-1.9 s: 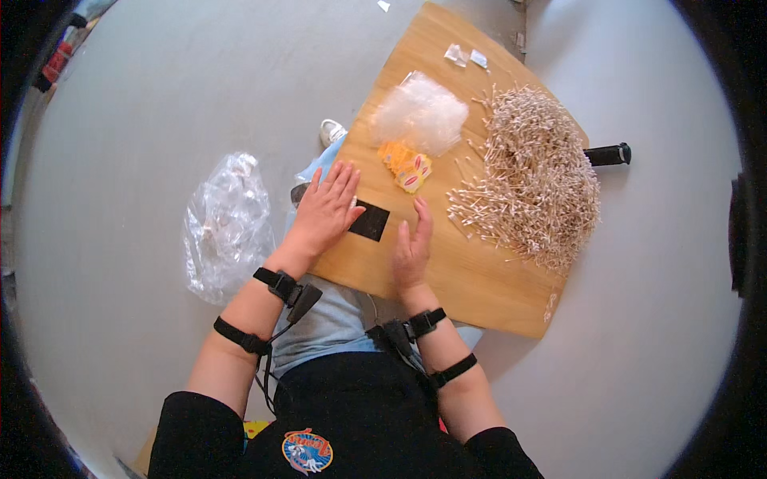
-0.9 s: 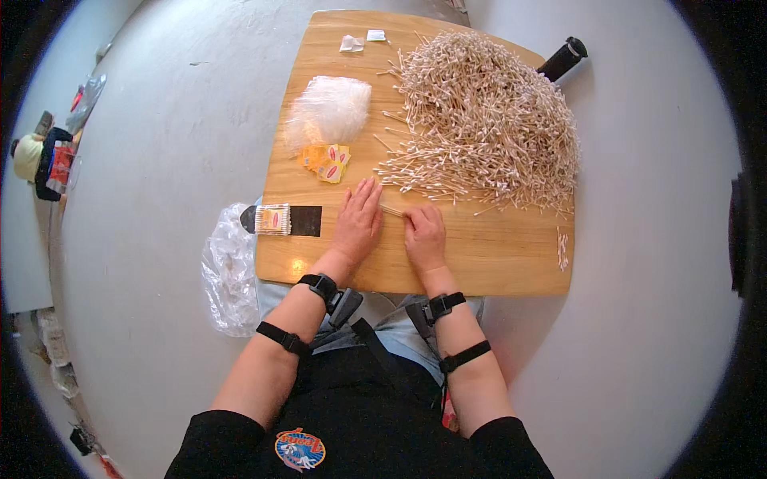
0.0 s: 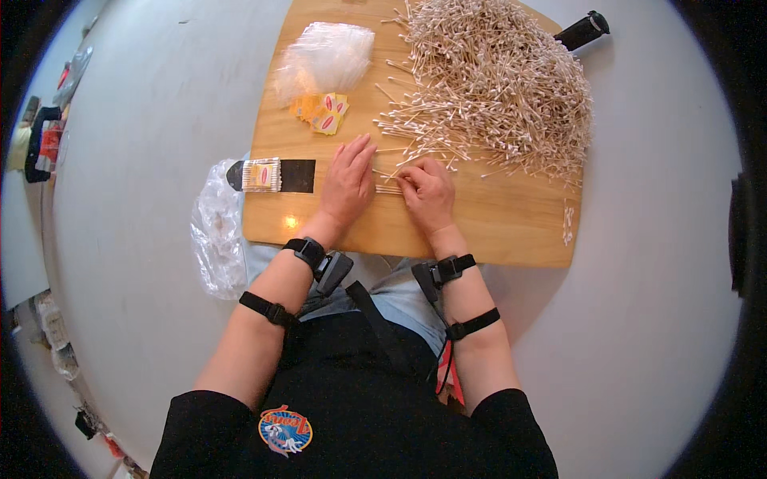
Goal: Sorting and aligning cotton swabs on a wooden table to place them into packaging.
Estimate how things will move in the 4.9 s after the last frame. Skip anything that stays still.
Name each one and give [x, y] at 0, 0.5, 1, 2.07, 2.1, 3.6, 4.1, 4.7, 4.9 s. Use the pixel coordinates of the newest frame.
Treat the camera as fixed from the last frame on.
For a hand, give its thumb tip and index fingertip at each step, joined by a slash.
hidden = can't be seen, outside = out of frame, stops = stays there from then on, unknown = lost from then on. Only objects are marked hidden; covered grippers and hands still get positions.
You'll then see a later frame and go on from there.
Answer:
left hand: [372, 166]/[373, 145] [387, 182]/[379, 173] [386, 176]/[379, 174] [379, 159]/[378, 158] [380, 160]/[379, 159] [377, 166]/[377, 162] [388, 142]/[386, 140] [374, 161]/[373, 155] [385, 165]/[384, 160]
right hand: [402, 178]/[405, 176] [437, 162]/[440, 160] [426, 164]/[429, 158] [416, 160]/[415, 154] [419, 160]/[418, 154] [435, 171]/[434, 163] [433, 149]/[432, 145] [414, 157]/[413, 154] [439, 157]/[437, 154]

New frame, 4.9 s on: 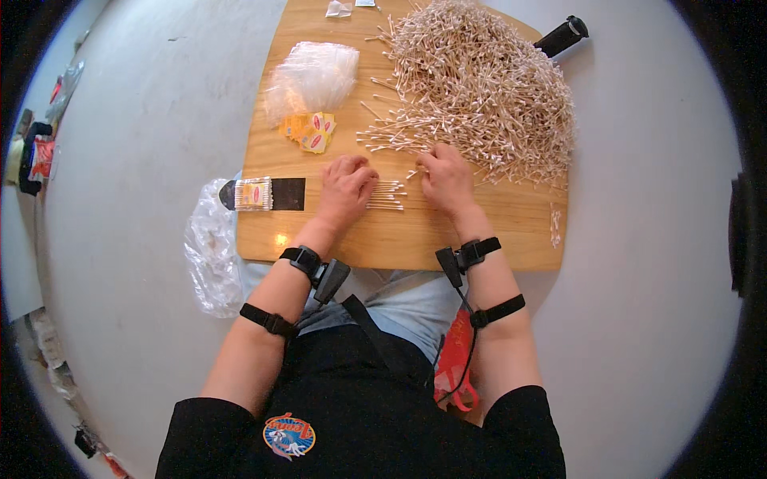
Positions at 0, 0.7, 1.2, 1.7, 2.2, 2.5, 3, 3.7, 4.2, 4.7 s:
left hand: [373, 180]/[372, 175] [362, 175]/[364, 166] [361, 174]/[363, 166] [361, 172]/[362, 164] [360, 172]/[361, 165] [368, 179]/[369, 167] [388, 200]/[387, 194] [376, 194]/[381, 191] [371, 195]/[379, 190] [369, 203]/[376, 201]
right hand: [425, 170]/[424, 167] [415, 169]/[419, 167] [425, 175]/[433, 171] [424, 161]/[428, 159] [428, 172]/[433, 171] [415, 176]/[415, 181] [392, 202]/[392, 199] [388, 213]/[385, 213] [388, 213]/[389, 216] [390, 215]/[391, 218]

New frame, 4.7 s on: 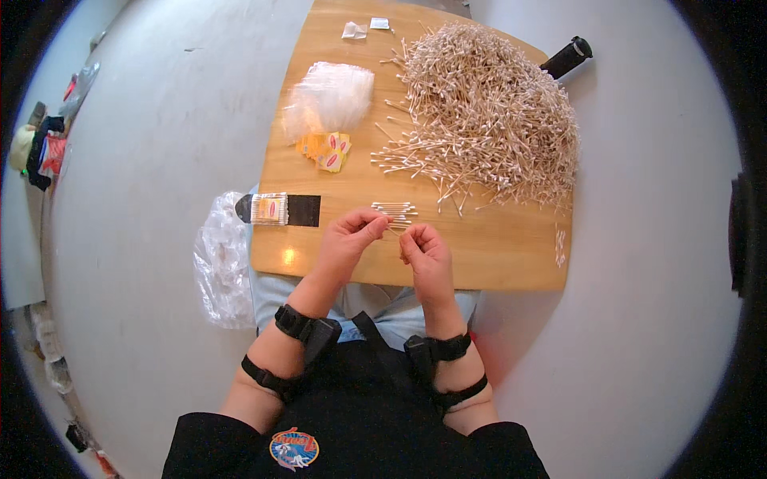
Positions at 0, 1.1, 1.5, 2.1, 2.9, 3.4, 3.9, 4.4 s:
left hand: [382, 222]/[388, 219] [385, 200]/[384, 190] [387, 177]/[383, 170] [384, 196]/[380, 193] [374, 183]/[375, 172] [382, 197]/[376, 195] [382, 182]/[378, 180] [381, 166]/[378, 165]
right hand: [401, 234]/[402, 236] [408, 207]/[409, 202] [416, 184]/[415, 175] [435, 184]/[443, 181] [435, 182]/[440, 183] [468, 194]/[474, 192] [454, 201]/[460, 199] [464, 201]/[469, 202]

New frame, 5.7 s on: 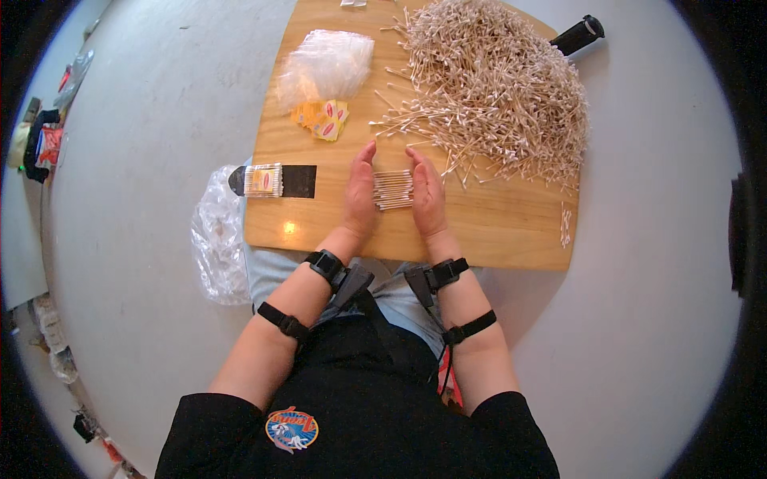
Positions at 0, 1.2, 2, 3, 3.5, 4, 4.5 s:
left hand: [360, 161]/[369, 143] [377, 171]/[379, 146] [392, 196]/[390, 163] [390, 194]/[388, 162] unknown
right hand: [419, 165]/[409, 151] [437, 178]/[423, 164] [427, 207]/[420, 217] [420, 208]/[415, 216] [421, 204]/[415, 212] [420, 203]/[414, 210] [420, 200]/[414, 205]

